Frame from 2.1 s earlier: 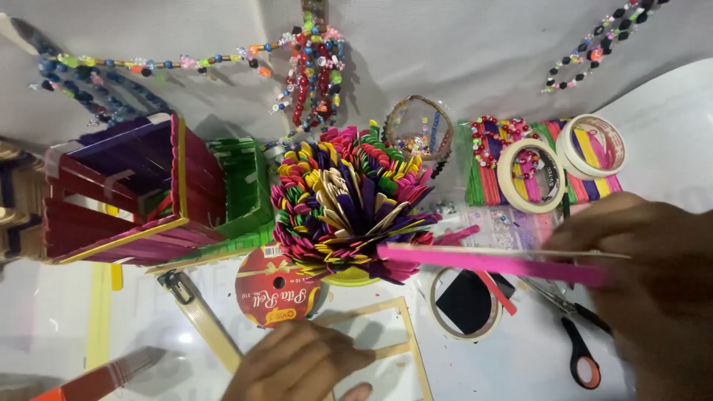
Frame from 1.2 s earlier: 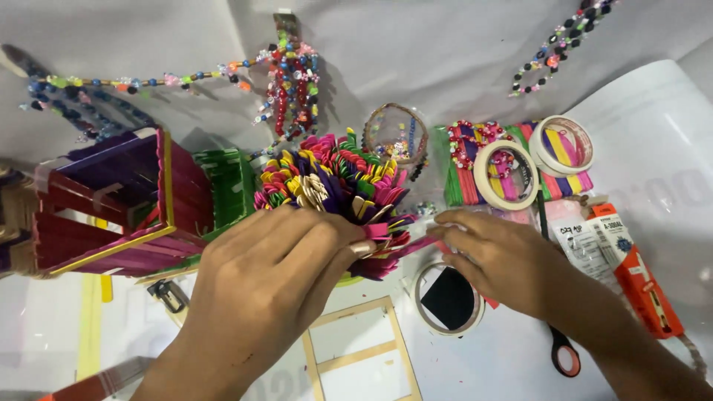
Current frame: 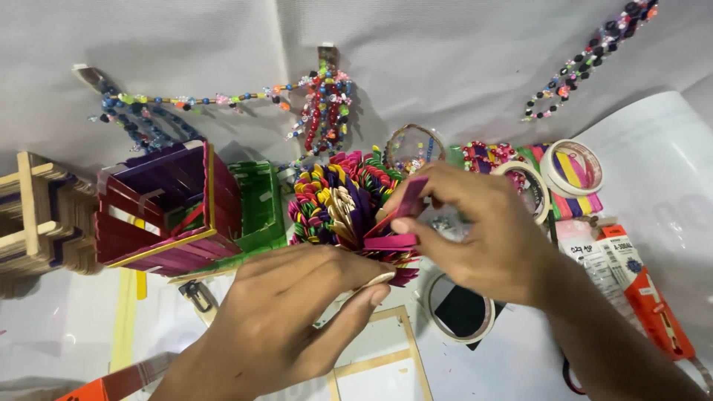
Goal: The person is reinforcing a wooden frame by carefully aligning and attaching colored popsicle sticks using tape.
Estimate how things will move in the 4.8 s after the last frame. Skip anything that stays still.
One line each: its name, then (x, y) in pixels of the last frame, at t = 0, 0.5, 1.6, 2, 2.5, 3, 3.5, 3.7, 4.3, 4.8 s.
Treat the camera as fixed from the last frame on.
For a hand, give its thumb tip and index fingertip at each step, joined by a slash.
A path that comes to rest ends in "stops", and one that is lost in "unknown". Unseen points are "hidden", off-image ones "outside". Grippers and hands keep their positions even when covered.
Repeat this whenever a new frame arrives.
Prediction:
plain wooden popsicle stick: (373, 281) (385, 288) (386, 366) (387, 376) (385, 374) (382, 374) (381, 360) (390, 362) (404, 386) (347, 335)
wooden stick frame: (373, 361) (373, 361) (377, 368) (377, 379) (375, 376) (376, 376) (375, 374) (377, 374) (384, 347) (385, 347)
dark magenta popsicle stick: (403, 207) (351, 215) stops
coral red popsicle stick: (408, 209) (376, 214) stops
left hand: (383, 291)/(384, 274) (395, 291)/(402, 280) (386, 376)/(353, 314) outside/(356, 328) outside/(358, 322) outside/(360, 322) (377, 389)/(358, 319) (374, 392)/(355, 315) (395, 373)/(410, 344) (361, 330)/(395, 360)
right hand: (400, 225)/(392, 215) (443, 185)/(427, 146) (394, 373)/(397, 377) (397, 386)/(404, 381) (392, 381)/(399, 371) (387, 383)/(387, 361) (382, 379)/(391, 358) (392, 375)/(392, 359) (413, 388)/(407, 378) (450, 323)/(436, 310)

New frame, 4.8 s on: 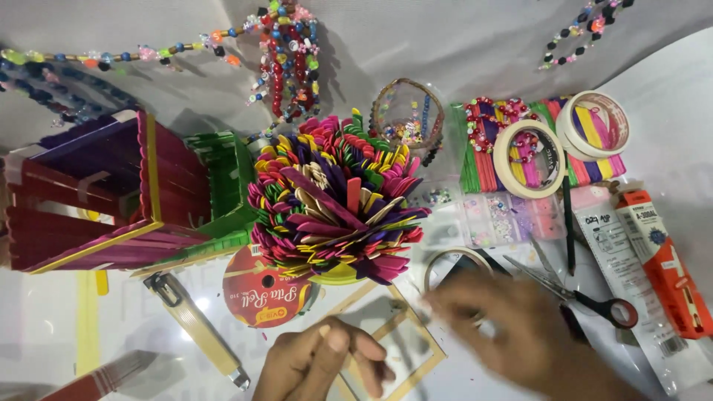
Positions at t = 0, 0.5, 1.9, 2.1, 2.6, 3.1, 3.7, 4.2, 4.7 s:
plain wooden popsicle stick: (325, 332) (363, 326) (371, 348) (369, 329) (387, 328) (397, 325) (409, 332) (419, 346) (419, 350)
white tape roll: (459, 278) (466, 296) (417, 310) (418, 297) (432, 291) (451, 300) (475, 326) (471, 333) (471, 340)
left hand: (340, 328)/(381, 355) (392, 322)/(398, 325) (424, 355)/(409, 349) (423, 347)/(402, 323) (395, 328)/(395, 324) (401, 331)/(397, 320) (412, 345)/(405, 336) (413, 357)/(407, 353) (412, 357)/(413, 359)
right hand: (443, 312)/(428, 297) (462, 267)/(444, 257) (424, 349)/(420, 333) (430, 333)/(422, 321) (440, 316)/(425, 312) (430, 324)/(409, 287) (437, 331)/(450, 314) (435, 343)/(436, 327) (430, 348)/(435, 330)

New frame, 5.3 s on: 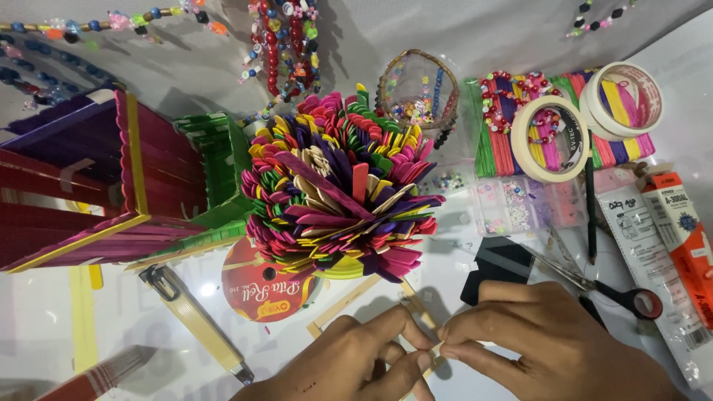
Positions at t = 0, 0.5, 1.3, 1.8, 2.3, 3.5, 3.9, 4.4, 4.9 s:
plain wooden popsicle stick: (435, 352) (436, 358) (434, 361) (432, 357) (427, 358) (388, 351) (448, 348) (444, 353) (440, 345)
white tape roll: (490, 345) (490, 354) (476, 355) (476, 357) (470, 352) (480, 335) (484, 344) (490, 343) (491, 335)
left hand: (428, 360)/(427, 354) (434, 363)/(432, 359) (416, 368)/(421, 352) (418, 360)/(416, 345) (415, 359)/(409, 350) (414, 343)/(413, 350) (425, 346)/(437, 343) (437, 360)/(436, 351) (415, 349)/(427, 352)
right hand: (443, 350)/(446, 337) (444, 352)/(450, 347) (451, 362)/(431, 352) (446, 351)/(439, 343) (435, 350)/(431, 314) (476, 389)/(465, 380) (449, 354)/(462, 345) (459, 353)/(469, 351) (447, 344)/(465, 332)

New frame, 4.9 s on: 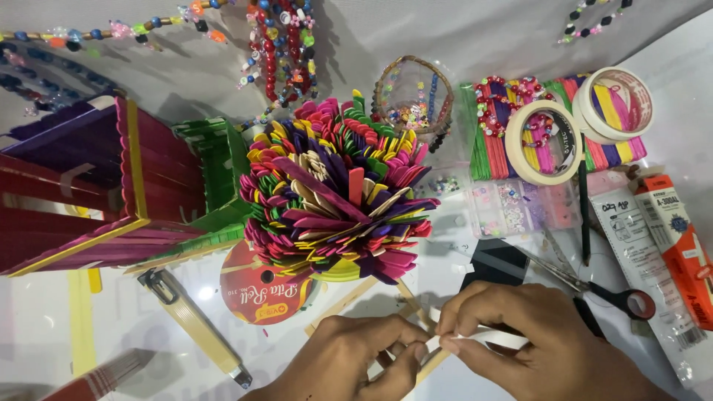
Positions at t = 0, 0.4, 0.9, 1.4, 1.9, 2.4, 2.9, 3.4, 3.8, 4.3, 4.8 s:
plain wooden popsicle stick: (435, 344) (434, 340) (427, 328) (451, 347) (444, 340) (437, 343) (428, 349) (406, 341) (396, 365) (392, 338) (369, 307)
white tape roll: (485, 334) (492, 329) (519, 313) (511, 306) (488, 320) (480, 327) (482, 329) (505, 330) (498, 340) (498, 327) (481, 321)
yellow cup of colored popsicle sticks: (336, 192) (336, 192) (336, 192) (336, 192) (336, 192) (336, 192) (336, 192) (340, 200) (343, 206) (335, 180) (335, 180)
left hand: (411, 349)/(422, 352) (425, 346)/(431, 344) (385, 332)/(382, 334) (425, 379)/(419, 372) (435, 373)/(422, 372) (432, 375)/(428, 363) (409, 350)/(416, 340) unknown
right hand: (441, 343)/(459, 331) (459, 382)/(479, 333) (480, 331)/(518, 326) (479, 322)/(481, 313) (468, 342)/(487, 311) (447, 346)/(468, 324) (441, 352)/(449, 336) (464, 350)/(470, 329) (460, 365)/(465, 346) (458, 351)/(466, 325) (453, 346)/(449, 318)

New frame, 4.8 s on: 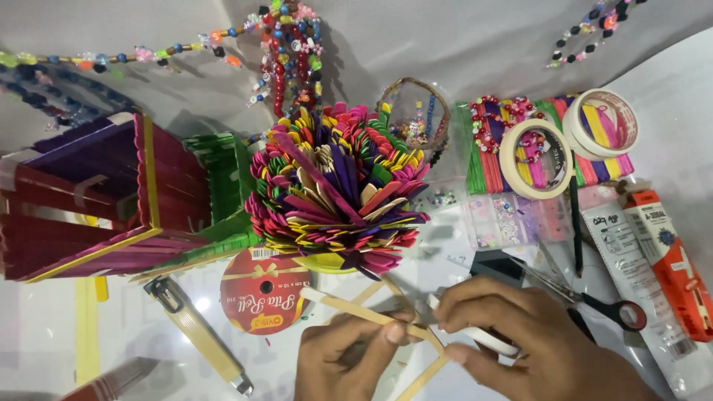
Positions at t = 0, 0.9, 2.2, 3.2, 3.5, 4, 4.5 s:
plain wooden popsicle stick: (368, 314) (376, 321) (374, 328) (370, 340) (360, 357) (355, 357) (355, 329)
white tape roll: (476, 329) (483, 337) (482, 341) (481, 347) (471, 345) stops
left hand: (405, 326)/(415, 325) (406, 330)/(415, 328) (413, 340)/(416, 333) (432, 353)/(422, 336) (427, 349)/(422, 339) (422, 344)/(420, 337) (422, 339)/(418, 327)
right hand: (449, 353)/(445, 325) (462, 362)/(462, 331) (450, 353)/(486, 338) (446, 354)/(479, 345) (437, 348)/(433, 329) (431, 341)/(432, 329) (428, 336)/(425, 323)

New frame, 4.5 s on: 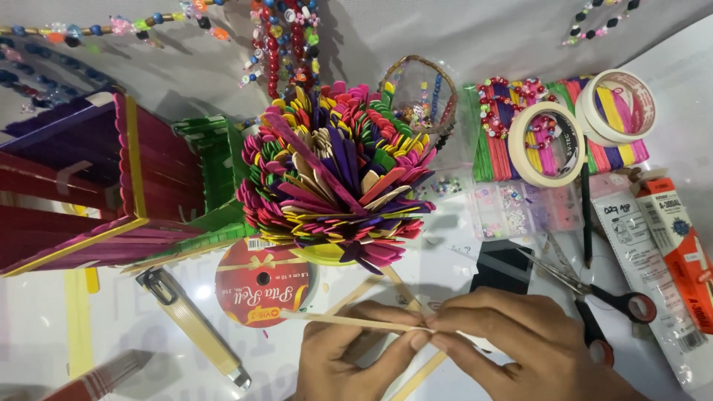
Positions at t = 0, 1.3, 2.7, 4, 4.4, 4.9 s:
plain wooden popsicle stick: (356, 322) (344, 347) (349, 352) stops
white tape roll: (474, 338) (457, 342) (461, 275) (489, 279) stops
left hand: (426, 332)/(422, 320) (426, 342)/(375, 328) (403, 335)/(377, 339) (409, 341)/(386, 342) stops
right hand: (433, 328)/(430, 315) (435, 335)/(435, 336) (469, 287)/(460, 275) (447, 337)/(445, 311) (415, 342)/(424, 328) (418, 339)/(415, 321)

